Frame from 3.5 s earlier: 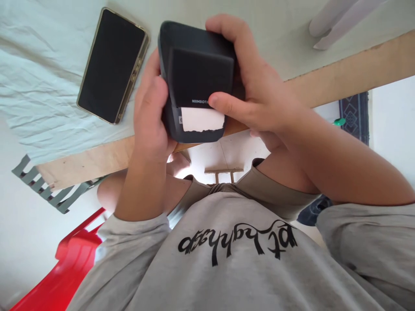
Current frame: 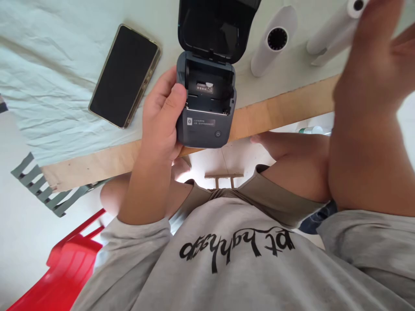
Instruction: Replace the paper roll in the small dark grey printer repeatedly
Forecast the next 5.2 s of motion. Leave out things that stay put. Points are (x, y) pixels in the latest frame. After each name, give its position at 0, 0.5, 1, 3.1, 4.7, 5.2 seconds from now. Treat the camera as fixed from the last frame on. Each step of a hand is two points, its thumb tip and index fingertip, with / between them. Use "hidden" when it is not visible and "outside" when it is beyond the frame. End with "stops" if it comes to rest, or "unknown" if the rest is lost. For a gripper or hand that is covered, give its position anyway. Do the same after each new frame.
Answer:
white paper roll with narrow core: (334, 29) (278, 64) (226, 96) (211, 102) (207, 131) (210, 126)
left hand: (178, 82)/(192, 66) (179, 79)/(196, 66) (183, 80)/(195, 71) (198, 141)/(180, 60) (169, 105)/(189, 67) (172, 88)/(185, 94)

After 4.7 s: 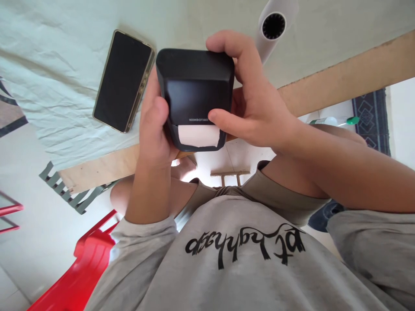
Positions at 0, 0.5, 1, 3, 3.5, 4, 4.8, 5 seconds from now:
white paper roll with wide black core: (268, 36) (268, 36) (268, 36) (268, 36) (268, 36) (268, 36) (255, 76) (257, 77)
white paper roll with narrow core: (198, 135) (200, 129) (197, 131) hidden (326, 16) (330, 11) stops
left hand: (159, 110)/(180, 67) (166, 90)/(177, 96) (164, 91)/(163, 103) (174, 91)/(185, 64) (176, 89)/(191, 64) (179, 91)/(186, 63) (168, 97)/(181, 64) (168, 96)/(183, 63)

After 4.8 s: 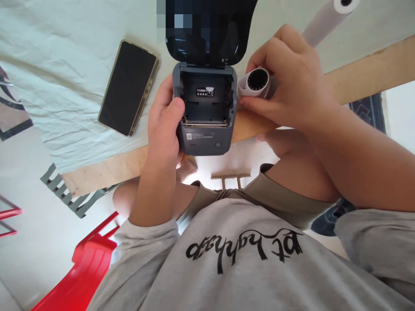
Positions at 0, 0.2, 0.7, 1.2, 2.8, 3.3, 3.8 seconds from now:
white paper roll with wide black core: (255, 84) (257, 84) (263, 84) (263, 82) (294, 23) (206, 90) (201, 109)
right hand: (240, 101)/(246, 75) (240, 105)/(241, 70) (242, 106)/(245, 62) (238, 111)/(248, 64) (267, 20)/(254, 27) (205, 90)/(199, 87) (204, 110)/(203, 111)

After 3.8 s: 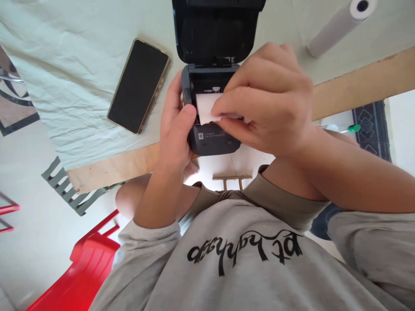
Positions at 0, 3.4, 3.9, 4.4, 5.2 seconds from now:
small dark grey printer: (213, 106) (208, 101) (206, 101) (209, 101) (220, 108)
white paper roll with wide black core: (215, 106) (212, 130) (210, 131) (211, 97) (217, 105)
left hand: (188, 105)/(195, 69) (183, 93)/(205, 86) unknown
right hand: (220, 108)/(217, 109) (226, 131)/(211, 53) (226, 130)/(214, 41) (245, 36)/(235, 72) (229, 107)/(210, 84)

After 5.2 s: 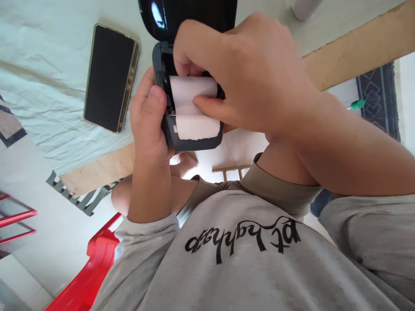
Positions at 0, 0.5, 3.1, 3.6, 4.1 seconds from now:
small dark grey printer: (189, 95) (185, 87) (182, 91) (186, 92) (188, 86)
white paper roll with wide black core: (193, 92) (276, 18) hidden (229, 24) (229, 24)
white paper roll with narrow core: (305, 8) hidden (179, 85) (181, 95) (187, 98)
left hand: (160, 85)/(183, 81) (142, 68)/(168, 60) (145, 80)/(167, 74) (186, 130)/(150, 49) (190, 123)/(161, 52)
right hand: (204, 93)/(181, 68) (233, 26)/(243, 35) (194, 78)/(187, 81) (189, 117)/(200, 116) unknown

